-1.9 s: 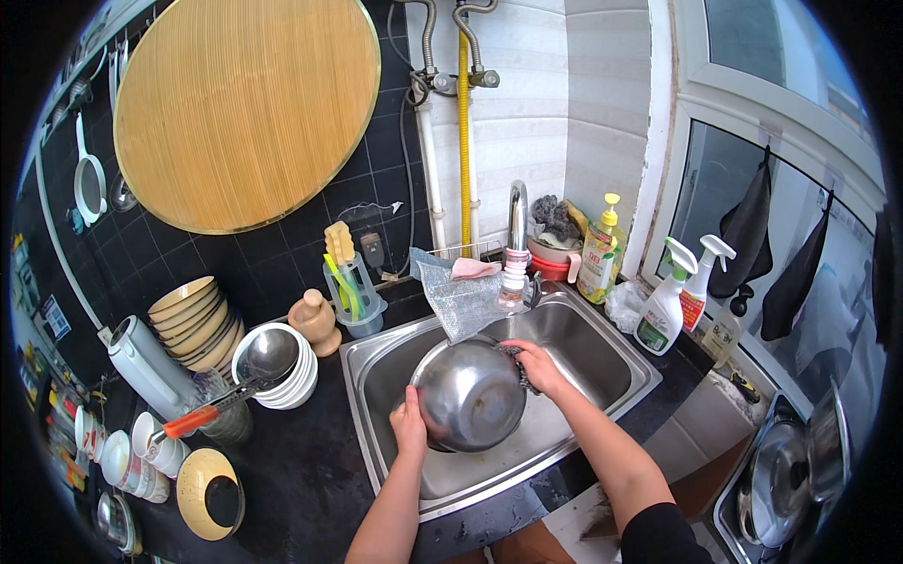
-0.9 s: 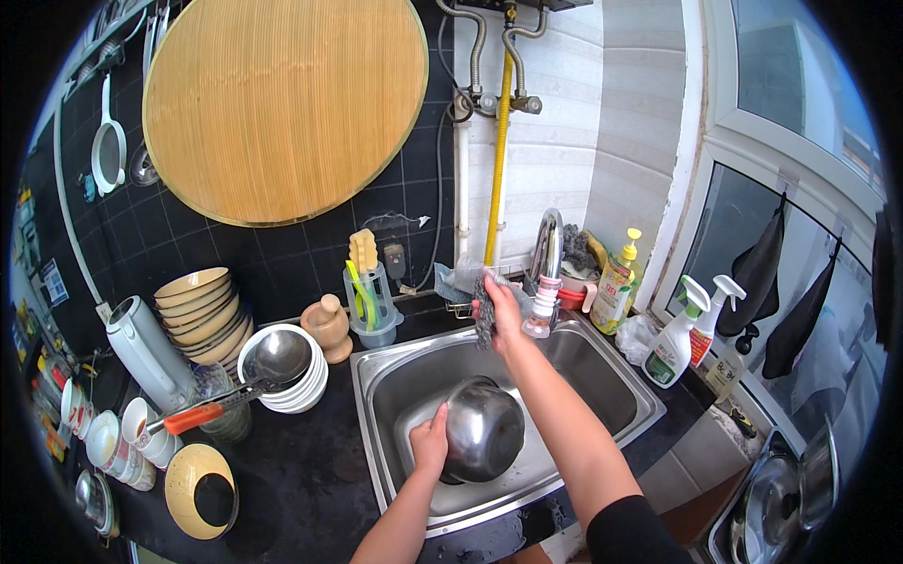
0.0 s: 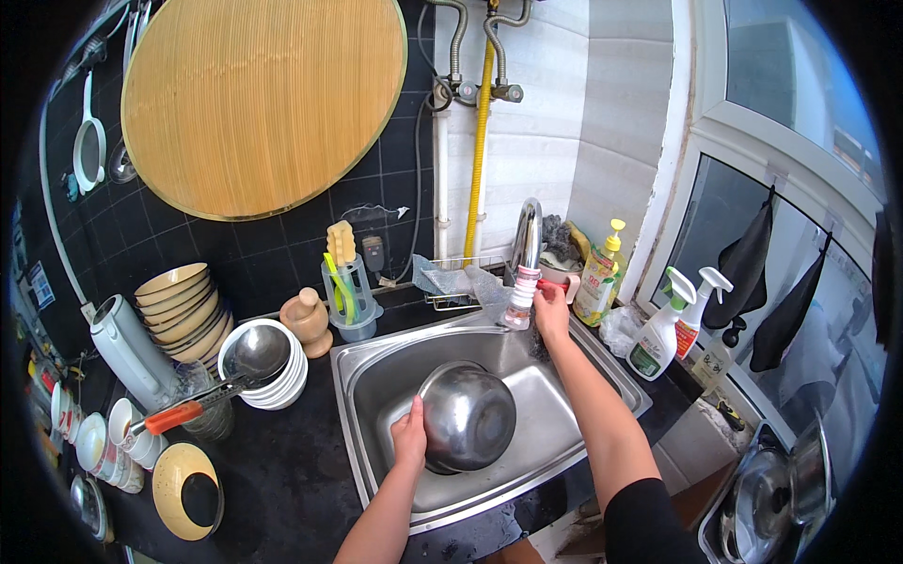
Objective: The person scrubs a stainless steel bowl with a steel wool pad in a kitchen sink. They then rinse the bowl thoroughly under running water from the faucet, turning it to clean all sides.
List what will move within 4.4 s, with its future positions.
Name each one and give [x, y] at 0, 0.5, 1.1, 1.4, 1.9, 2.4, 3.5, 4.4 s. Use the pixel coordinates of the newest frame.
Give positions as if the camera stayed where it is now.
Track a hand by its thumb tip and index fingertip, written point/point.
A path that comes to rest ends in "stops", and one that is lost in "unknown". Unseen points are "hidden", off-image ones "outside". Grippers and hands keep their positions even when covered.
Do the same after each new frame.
stainless steel bowl: [467, 416] [473, 417] [471, 419] [479, 421] [513, 417] [508, 421] stops
steel wool pad: [540, 338] [543, 346] [540, 355] [519, 393] [515, 374] [515, 367] [512, 375] hidden
left hand: [415, 398]/[431, 417] [421, 398]/[436, 412] [422, 402]/[437, 418] [442, 402]/[448, 424] [483, 390]/[482, 414] [475, 392]/[477, 417] [474, 387]/[474, 410] [477, 396]/[473, 414]
right hand: [536, 290]/[545, 287] [542, 291]/[537, 298] [535, 310]/[551, 313] [508, 373]/[510, 361] [504, 374]/[511, 367] [505, 370]/[510, 364] [509, 379]/[512, 370] [504, 383]/[499, 379]

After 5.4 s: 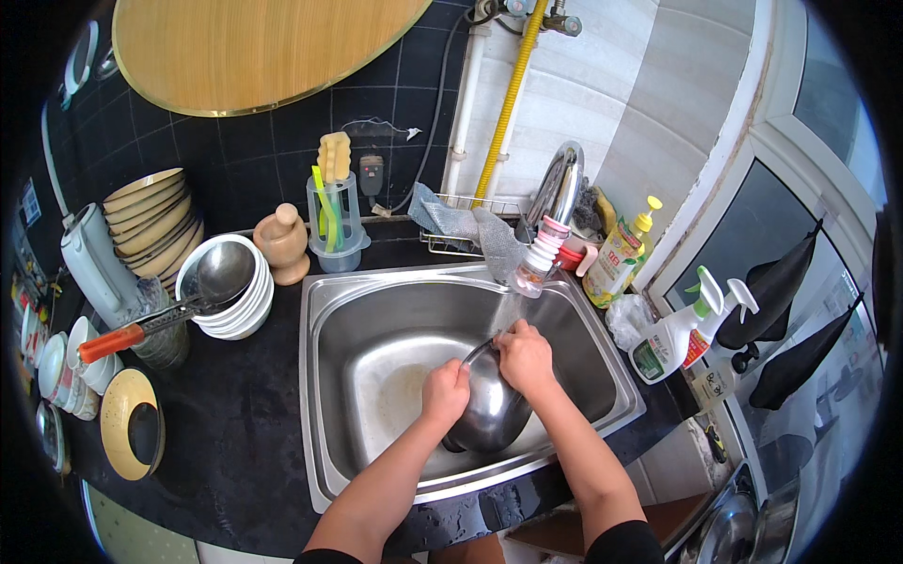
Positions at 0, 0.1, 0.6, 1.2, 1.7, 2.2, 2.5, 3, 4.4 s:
steel wool pad: hidden hidden hidden [478, 359] [490, 353] [502, 347] [518, 351] [521, 356] hidden
left hand: [465, 366]/[460, 375] [464, 366]/[459, 375] [465, 364]/[460, 374] [466, 364]/[462, 371] [466, 365]/[463, 371] [471, 366]/[471, 374] [477, 364]/[478, 370] [460, 362]/[459, 381] [459, 356]/[459, 379]
right hand: [497, 351]/[492, 347] [491, 357]/[484, 354] [494, 351]/[490, 348] [482, 360]/[480, 354] [479, 360]/[477, 356] [499, 353]/[496, 346] [513, 353]/[510, 351] [518, 357]/[515, 355] [486, 355]/[487, 352]

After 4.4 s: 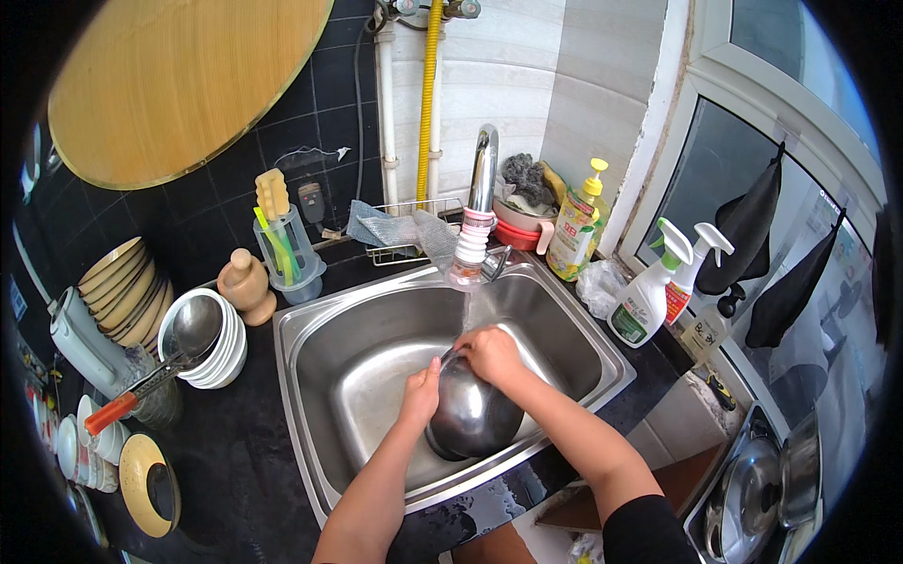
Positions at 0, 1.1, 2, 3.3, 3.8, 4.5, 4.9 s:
steel wool pad: hidden hidden [474, 355] [517, 349] [484, 335] [471, 335] [469, 337]
right hand: [463, 352]/[463, 349] [460, 341]/[464, 332] [467, 358]/[473, 352] [499, 339]/[505, 330] [480, 339]/[483, 330] [470, 339]/[472, 332] [467, 342]/[470, 331]

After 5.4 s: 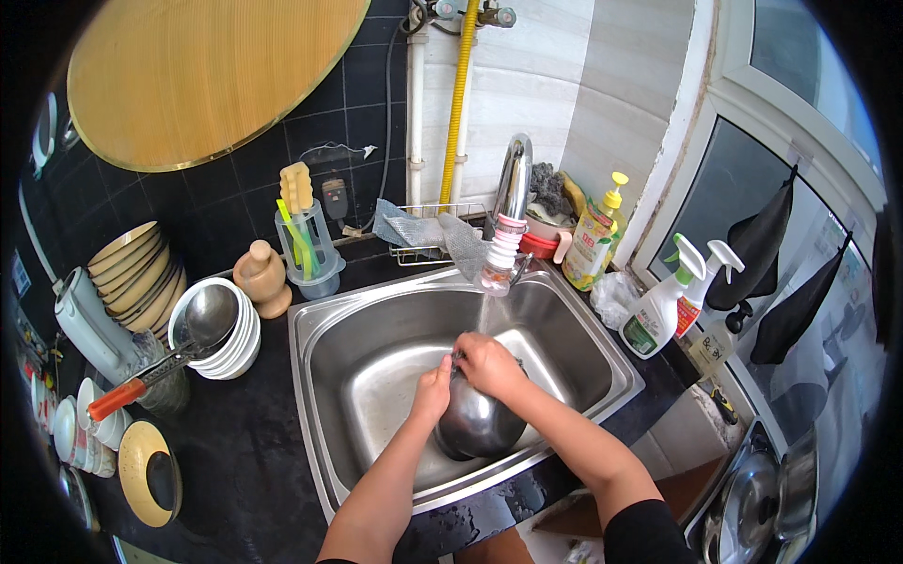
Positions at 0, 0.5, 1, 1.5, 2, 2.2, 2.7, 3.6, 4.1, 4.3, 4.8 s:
stainless steel bowl: [483, 406] [484, 403] [486, 408] [481, 405] [487, 404] [480, 405] [475, 402] [482, 387] [475, 396] [482, 393] [483, 396]
steel wool pad: [460, 358] [468, 354] [471, 353] [474, 348] [477, 342] [456, 355] [505, 351] [514, 335] [522, 356] [499, 335] [495, 339]
right hand: [466, 355]/[469, 344] [466, 363]/[469, 353] [473, 356]/[476, 347] [462, 361]/[463, 350] [474, 351]/[476, 341] [463, 356]/[465, 345] [494, 352]/[492, 346] [506, 338]/[507, 331] [471, 349]/[468, 340] [495, 339]/[491, 332] [491, 344]/[487, 338]

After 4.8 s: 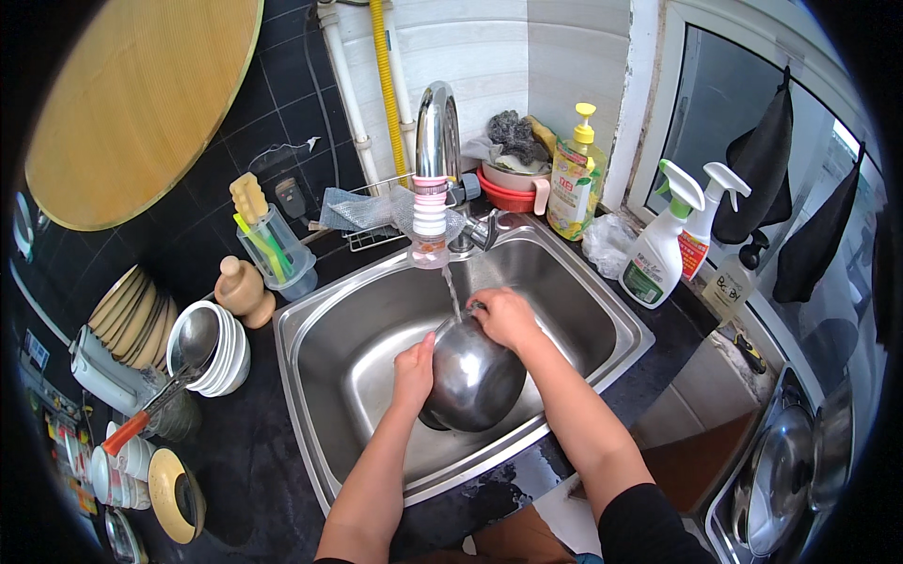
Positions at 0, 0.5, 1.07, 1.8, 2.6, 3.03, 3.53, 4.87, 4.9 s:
steel wool pad: [478, 309] [470, 309] [502, 303] [452, 327] [475, 323] [501, 298] [473, 308] stops
left hand: [430, 336]/[432, 362] [433, 334]/[436, 358] [424, 336]/[434, 355] [427, 336]/[433, 357] [423, 332]/[432, 355] [415, 334]/[431, 354] [410, 328]/[431, 344] [423, 331]/[440, 346] [423, 332]/[440, 347]
right hand: [474, 316]/[469, 309] [472, 316]/[466, 307] [497, 307]/[496, 300] [447, 333]/[453, 319] [447, 333]/[447, 315] [488, 303]/[497, 295] [459, 318]/[462, 306] [470, 317]/[474, 303] [477, 311]/[481, 299]

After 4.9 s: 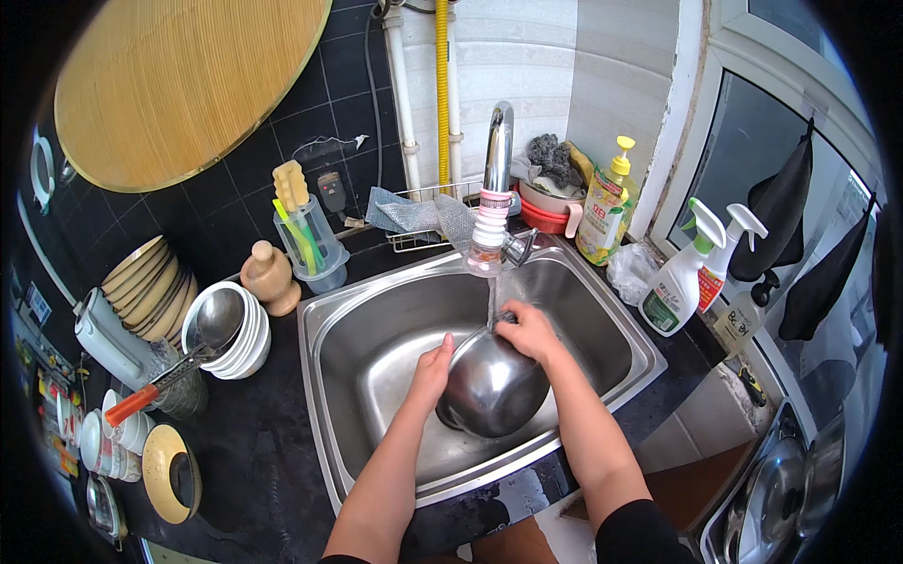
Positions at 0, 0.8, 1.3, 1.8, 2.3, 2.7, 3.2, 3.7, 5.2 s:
stainless steel bowl: [494, 381] [480, 359] [464, 354] [465, 356] [460, 354] [462, 358] [458, 352] [461, 358] [468, 357]
steel wool pad: [506, 319] hidden hidden hidden hidden [480, 349] [460, 369] [475, 354] [478, 347]
left hand: [450, 338]/[464, 355] [427, 331]/[443, 341] [424, 336]/[437, 343] [427, 335]/[440, 347] [427, 334]/[438, 349] [428, 335]/[439, 350] [428, 335]/[439, 349] [429, 335]/[437, 351] [438, 332]/[444, 349]
right hand: [504, 323]/[508, 312] [476, 339]/[476, 332] [461, 365]/[455, 356] [468, 359]/[463, 350] [469, 360]/[465, 350] [473, 349]/[472, 339] [465, 366]/[461, 355] [473, 358]/[470, 346] [471, 352]/[468, 339]

